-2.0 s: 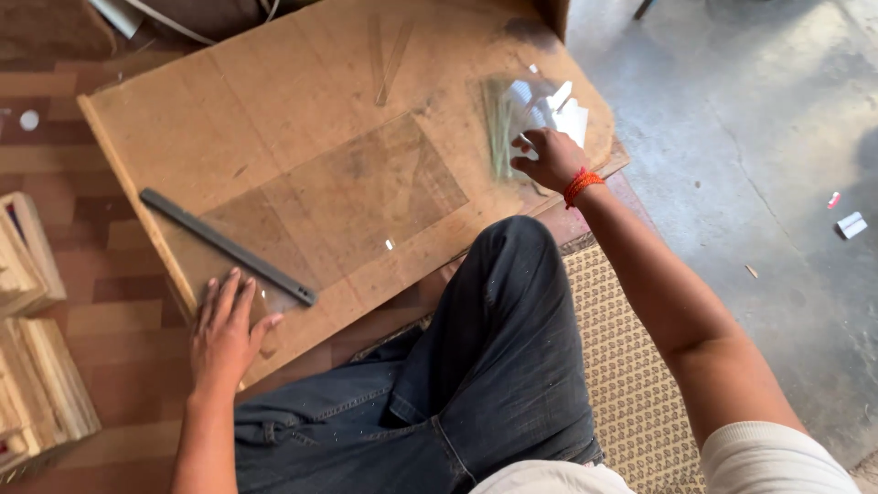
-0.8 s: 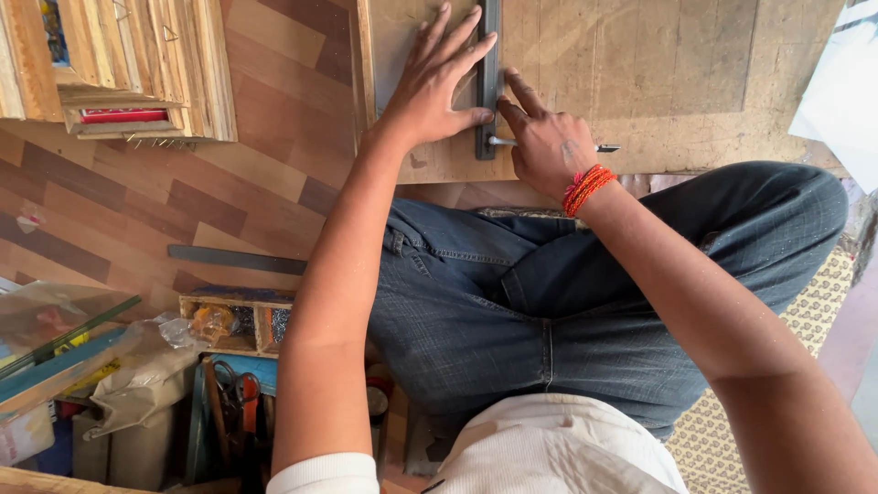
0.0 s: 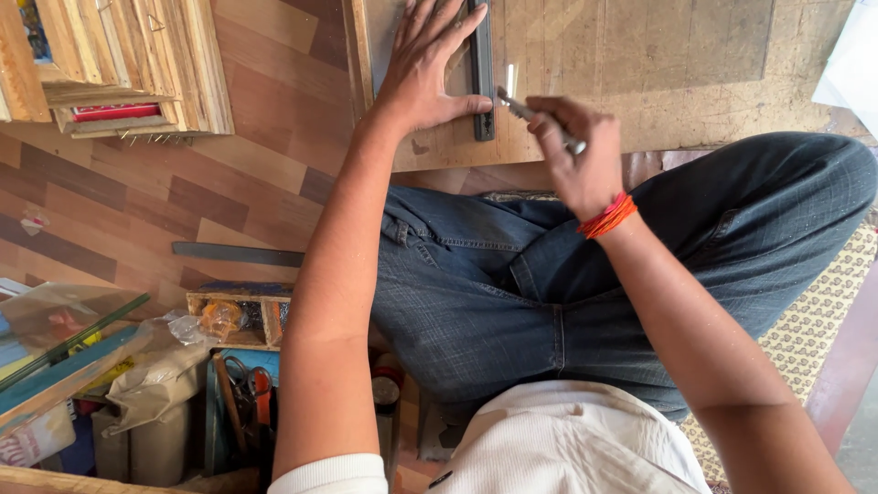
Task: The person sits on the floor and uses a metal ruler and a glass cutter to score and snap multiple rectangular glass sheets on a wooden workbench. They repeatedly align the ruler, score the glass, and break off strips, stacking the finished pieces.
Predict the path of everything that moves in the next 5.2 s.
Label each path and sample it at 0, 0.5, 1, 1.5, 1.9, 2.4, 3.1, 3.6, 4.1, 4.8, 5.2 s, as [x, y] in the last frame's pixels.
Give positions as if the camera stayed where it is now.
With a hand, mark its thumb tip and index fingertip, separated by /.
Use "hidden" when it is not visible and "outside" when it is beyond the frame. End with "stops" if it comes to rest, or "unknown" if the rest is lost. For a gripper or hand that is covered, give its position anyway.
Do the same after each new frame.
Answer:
dark metal ruler: [481, 62] [483, 49] [483, 49] [487, 51] [490, 44] [606, 5] outside stops
silver glass cutter: [539, 121] [518, 56] [523, 28] outside [544, 116] [605, 91] [569, 168] [695, 18] [662, 17] outside outside
small clear glass pane: [432, 48] [434, 33] [427, 34] [429, 36] [435, 38] [460, 87] [482, 73] [477, 46] [525, 51] [507, 41] [522, 38]
thin glass strip: hidden hidden hidden hidden hidden hidden [557, 97] [694, 86] [607, 118] outside hidden
left hand: [491, 115]/[480, 7] [496, 118]/[485, 6] [498, 120]/[487, 6] [494, 115]/[489, 9] [501, 105]/[492, 12] [486, 179]/[501, 104] [503, 189]/[519, 157] [508, 180]/[519, 150] [566, 170]/[561, 150] [548, 158]/[544, 144] [552, 144]/[547, 133]
right hand: [540, 115]/[529, 100] [509, 52]/[508, 34] unknown

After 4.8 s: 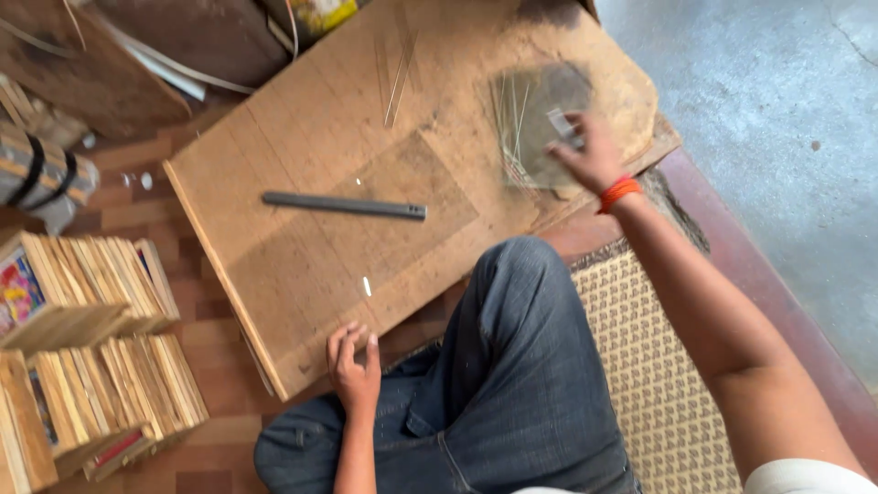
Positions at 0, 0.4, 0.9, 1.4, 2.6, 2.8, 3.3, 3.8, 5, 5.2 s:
silver glass cutter: [567, 130] [475, 155] [472, 168] stops
small clear glass pane: [295, 295] [314, 283] [313, 275] [307, 280] hidden hidden hidden hidden hidden hidden
left hand: [372, 337]/[364, 330] [380, 323]/[374, 318] [369, 292]/[364, 297] [368, 298]/[363, 305] [485, 205]/[474, 186] [485, 204]/[473, 185] [487, 202]/[475, 185] [487, 200]/[474, 184] stops
right hand: [554, 150]/[568, 115] [492, 156]/[482, 121] outside outside outside outside outside outside outside outside

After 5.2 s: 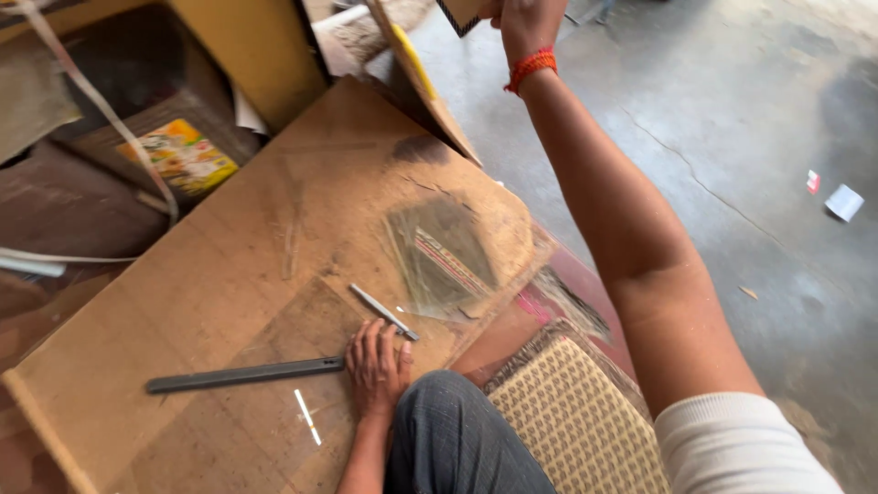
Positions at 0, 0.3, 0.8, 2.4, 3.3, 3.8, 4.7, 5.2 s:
small framed picture with yellow corners: [464, 14] [599, 156] [608, 283] [629, 230] [819, 63] [868, 62] outside outside
left hand: [407, 343]/[390, 324] [405, 346]/[389, 329] [474, 310]/[472, 288] [583, 367]/[559, 371] [583, 420]/[617, 380] [582, 421]/[612, 377] [573, 432]/[610, 381] [568, 422]/[607, 376]
right hand: outside [618, 151]/[620, 152] [674, 314]/[682, 304] [690, 234]/[683, 223] [861, 71]/[861, 65] unknown

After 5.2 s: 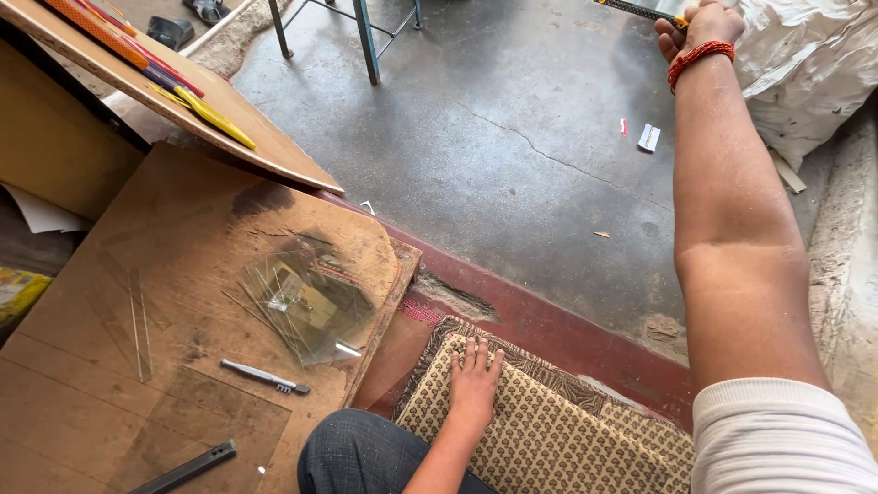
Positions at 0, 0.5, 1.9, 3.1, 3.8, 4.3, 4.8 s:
long clear glass sheet: [199, 439] [199, 439] [199, 439] [199, 439] [228, 402] [233, 401] [189, 490]
left hand: [478, 403]/[499, 349] [487, 413]/[498, 349] [483, 411]/[497, 351] outside outside outside outside
right hand: [699, 4]/outside outside/[677, 1] [532, 20]/[522, 27] outside [279, 424]/[253, 382] [268, 432]/[215, 398] [249, 444]/[207, 393]

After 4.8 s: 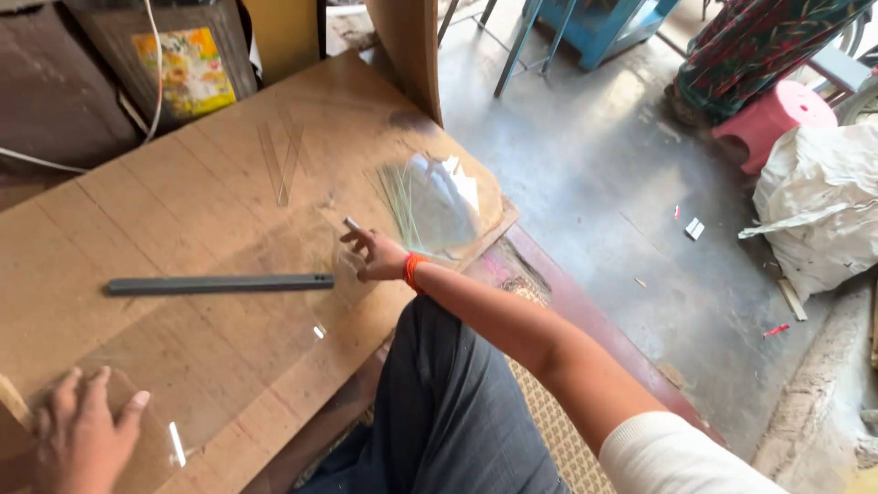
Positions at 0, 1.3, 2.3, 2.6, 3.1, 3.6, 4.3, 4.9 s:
dark metal ruler: [219, 285] [219, 285] [219, 285] [219, 285] [219, 285] [227, 283] [187, 317] [158, 405]
long clear glass sheet: [219, 336] [236, 299] [223, 307] [234, 304] [233, 323] [235, 349] stops
left hand: [148, 395]/[103, 374] [135, 389]/[80, 350] [189, 391]/[152, 379] [193, 400]/[151, 382] [200, 458]/[142, 419] [192, 438]/[139, 421] [194, 406]/[168, 378] [207, 429]/[148, 380]
right hand: [358, 277]/[341, 225] [314, 226]/[323, 209] [310, 229]/[309, 206] [317, 236]/[311, 213] [340, 255]/[339, 226] [329, 282]/[337, 251] [255, 381]/[233, 355] unknown

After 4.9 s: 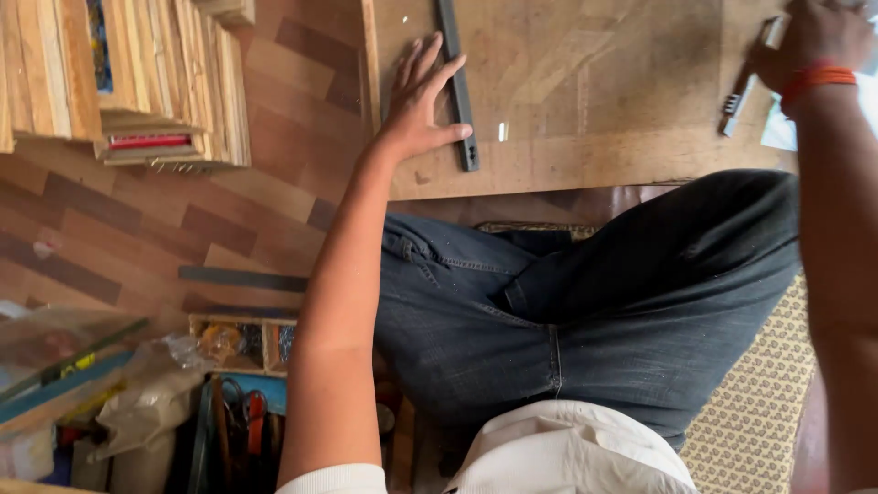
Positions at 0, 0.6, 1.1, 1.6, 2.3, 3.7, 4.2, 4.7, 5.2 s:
dark metal ruler: [457, 80] [452, 98] [457, 101] [467, 105] [473, 113] [446, 40] stops
silver glass cutter: [748, 78] [733, 74] [721, 71] [766, 61] hidden [739, 54] [722, 53] [738, 47] [721, 73]
long clear glass sheet: [576, 71] [576, 71] [576, 71] [572, 86] [565, 86] [550, 74] [542, 64] stops
left hand: [473, 133]/[469, 49] [476, 129]/[470, 59] [479, 104]/[468, 55] [491, 90]/[464, 38] [489, 90]/[460, 43] [471, 104]/[463, 51] [446, 108]/[440, 86] [463, 153]/[455, 108] [456, 208]/[441, 188]

